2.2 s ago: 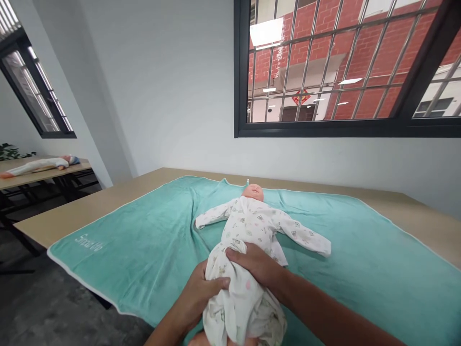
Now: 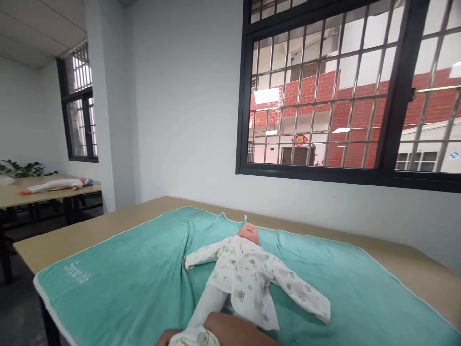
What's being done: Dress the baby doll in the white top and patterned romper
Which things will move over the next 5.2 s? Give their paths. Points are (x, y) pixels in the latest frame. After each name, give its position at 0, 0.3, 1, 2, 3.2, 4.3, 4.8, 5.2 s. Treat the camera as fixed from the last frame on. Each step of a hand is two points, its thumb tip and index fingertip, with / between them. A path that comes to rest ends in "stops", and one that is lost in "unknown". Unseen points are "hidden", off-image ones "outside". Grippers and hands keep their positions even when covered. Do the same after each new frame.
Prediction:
baby doll: (239, 271) (239, 271) (239, 271) (239, 271) (239, 271) (245, 253) stops
white patterned baby top: (243, 271) (241, 266) (245, 269) (249, 251) stops
patterned romper pants: (196, 338) (201, 345) (201, 345) outside (245, 292) (243, 294) (241, 301) (242, 295)
right hand: outside/(203, 343) (226, 303)/(226, 296) (301, 288)/(290, 271) outside (263, 264)/(267, 274) (265, 266)/(271, 274) (267, 292)/(264, 289) (264, 281)/(256, 267)

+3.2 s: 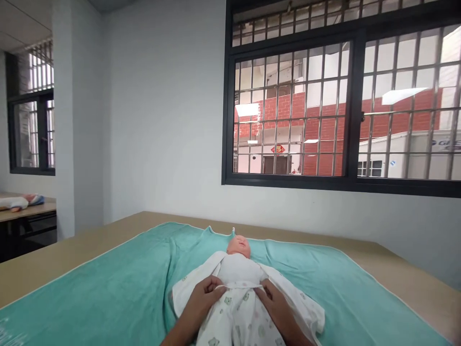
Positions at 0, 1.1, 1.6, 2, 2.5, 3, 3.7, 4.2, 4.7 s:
patterned romper pants: (239, 317) (237, 320) (236, 329) (237, 322) (239, 331) (239, 333) (240, 313) stops
left hand: (224, 283)/(221, 288) (219, 275)/(214, 289) (205, 316)/(215, 305) (216, 292)/(217, 288) (221, 295)/(218, 287) (221, 280)/(220, 280) (222, 263)/(218, 268) (215, 277)/(218, 280) (218, 289)/(222, 285)
right hand: (256, 281)/(261, 292) (258, 282)/(264, 291) (263, 314)/(260, 311) (260, 302)/(250, 286) (258, 296)/(257, 289) (266, 286)/(264, 290) (258, 266)/(259, 272) (259, 270)/(263, 281) unknown

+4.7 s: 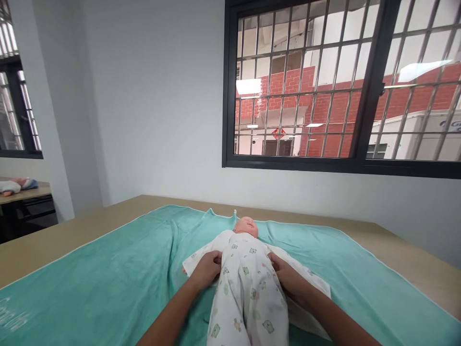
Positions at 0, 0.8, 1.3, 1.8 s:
patterned romper pants: (247, 290) (247, 291) (247, 292) (244, 318)
left hand: (222, 270)/(227, 266) (233, 261)/(235, 255) (226, 258)/(226, 257) (221, 260)/(224, 257)

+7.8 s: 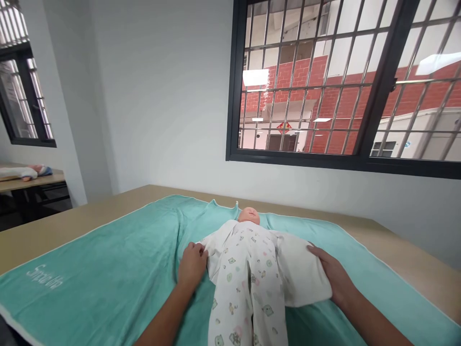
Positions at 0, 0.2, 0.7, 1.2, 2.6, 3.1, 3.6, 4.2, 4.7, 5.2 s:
left hand: (205, 249)/(204, 251) (202, 240)/(204, 243) (215, 236)/(219, 234) (261, 273)/(265, 278) (245, 222)/(240, 229) (251, 222)/(248, 222) (250, 224)/(251, 226) (251, 221)/(251, 222) (251, 219)/(249, 223) (250, 222)/(249, 219)
right hand: (307, 246)/(298, 247) (275, 240)/(271, 240) (249, 274)/(240, 254) (267, 239)/(260, 234) (252, 227)/(254, 227) (256, 224)/(255, 226) (257, 221)/(258, 226) (255, 220)/(254, 223) (253, 222)/(251, 223) (252, 223)/(252, 222)

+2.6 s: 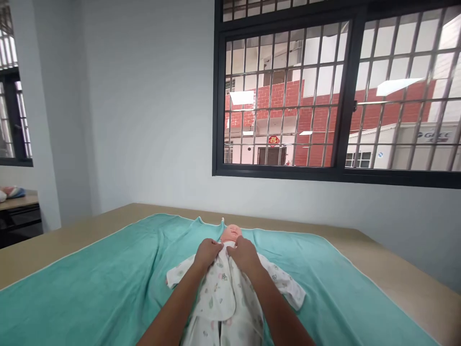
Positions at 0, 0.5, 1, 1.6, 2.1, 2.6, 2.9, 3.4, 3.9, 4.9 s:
left hand: (225, 243)/(219, 251) (231, 243)/(229, 242) (230, 245)/(231, 246) (231, 241)/(232, 241) (231, 238)/(229, 244) (230, 242)/(230, 239) (230, 242)/(227, 237) (230, 242)/(226, 236) (228, 245)/(229, 243) (230, 248)/(232, 243)
right hand: (232, 247)/(234, 248) (236, 243)/(236, 246) (238, 240)/(239, 246) (235, 240)/(235, 243) (233, 242)/(231, 244) (232, 244)/(233, 242) (233, 245)/(231, 242) (231, 246)/(230, 244) (235, 246)/(236, 250) (235, 244)/(237, 249)

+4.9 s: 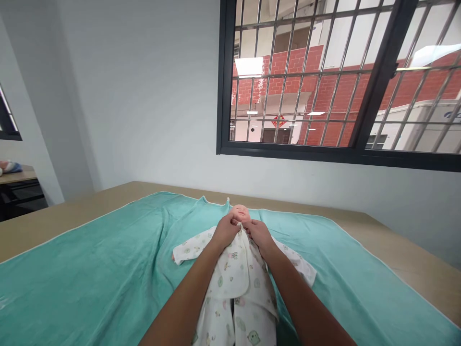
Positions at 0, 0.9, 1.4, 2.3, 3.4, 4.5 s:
left hand: (239, 228)/(241, 223) (236, 233)/(238, 233) (242, 240)/(243, 238) (238, 235)/(241, 236) (238, 237)/(237, 239) (237, 241)/(235, 231)
right hand: (244, 225)/(247, 230) (245, 231)/(244, 227) (245, 237)/(246, 243) (246, 235)/(245, 240) (241, 242)/(241, 238) (241, 242)/(243, 237)

